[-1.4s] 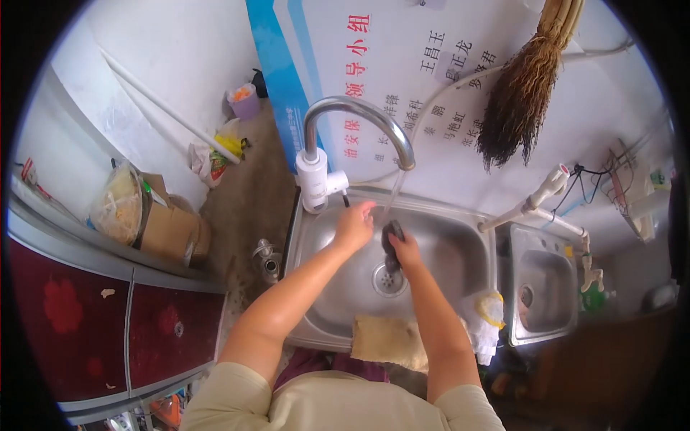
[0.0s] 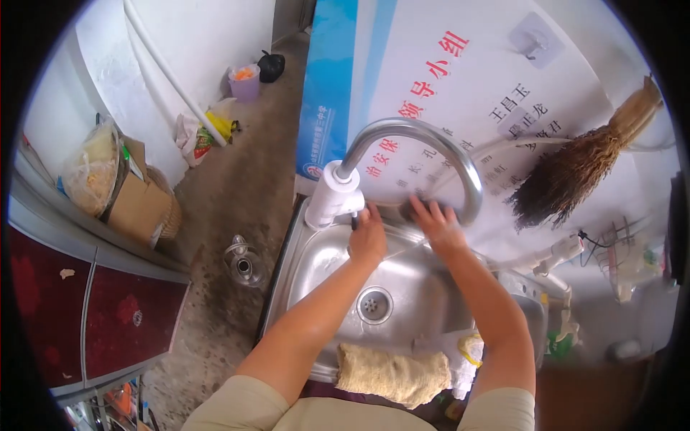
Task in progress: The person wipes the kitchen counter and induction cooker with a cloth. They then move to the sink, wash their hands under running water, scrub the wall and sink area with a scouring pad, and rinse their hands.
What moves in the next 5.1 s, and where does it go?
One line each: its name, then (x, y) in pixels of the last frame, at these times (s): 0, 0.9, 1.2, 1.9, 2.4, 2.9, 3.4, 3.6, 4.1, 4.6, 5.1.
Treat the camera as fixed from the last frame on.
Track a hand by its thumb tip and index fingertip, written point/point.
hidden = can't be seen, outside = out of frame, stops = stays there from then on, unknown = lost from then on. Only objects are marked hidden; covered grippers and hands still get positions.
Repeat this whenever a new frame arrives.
dark steel wool scouring pad: (420, 210) (394, 210) (437, 220) (422, 222) (375, 276) (399, 280) (381, 278) (383, 277) (397, 279) (452, 247) (536, 107)
left hand: (375, 234)/(367, 200) (373, 237)/(368, 197) (374, 238)/(373, 199) (373, 238)/(374, 199) (363, 242)/(366, 252) (386, 258)/(390, 245) (372, 249)/(371, 249) (371, 267)/(377, 247) (372, 273)/(376, 264) (413, 259)/(410, 250) (409, 277)/(393, 275)
right hand: (420, 221)/(413, 205) (394, 219)/(393, 210) (432, 229)/(429, 217) (427, 232)/(427, 224) (384, 268)/(381, 259) (414, 266)/(398, 265) (401, 274)/(398, 269) (406, 262)/(391, 253) (390, 285)/(400, 273) (463, 231)/(474, 213) (541, 95)/(573, 80)

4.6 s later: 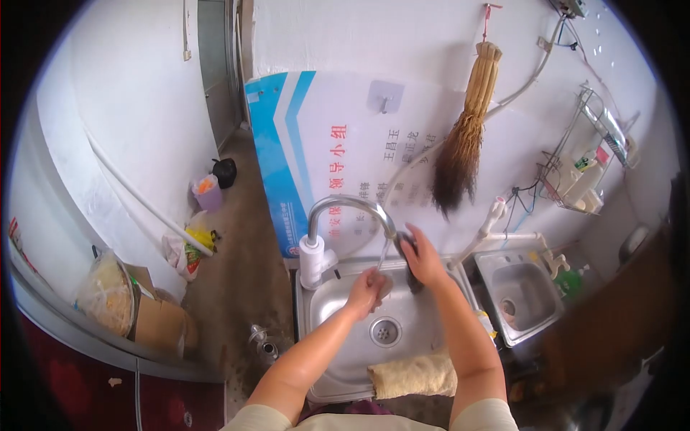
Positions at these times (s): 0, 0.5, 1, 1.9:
dark steel wool scouring pad: (408, 256) (397, 146) (378, 147) (378, 147)
left hand: (385, 277)/(382, 274) (386, 290)/(375, 294) (372, 281)/(368, 268) (382, 277)/(383, 267)
right hand: (404, 242)/(408, 226) (391, 140)/(402, 118) (405, 193)/(420, 173) (378, 269)/(378, 257)

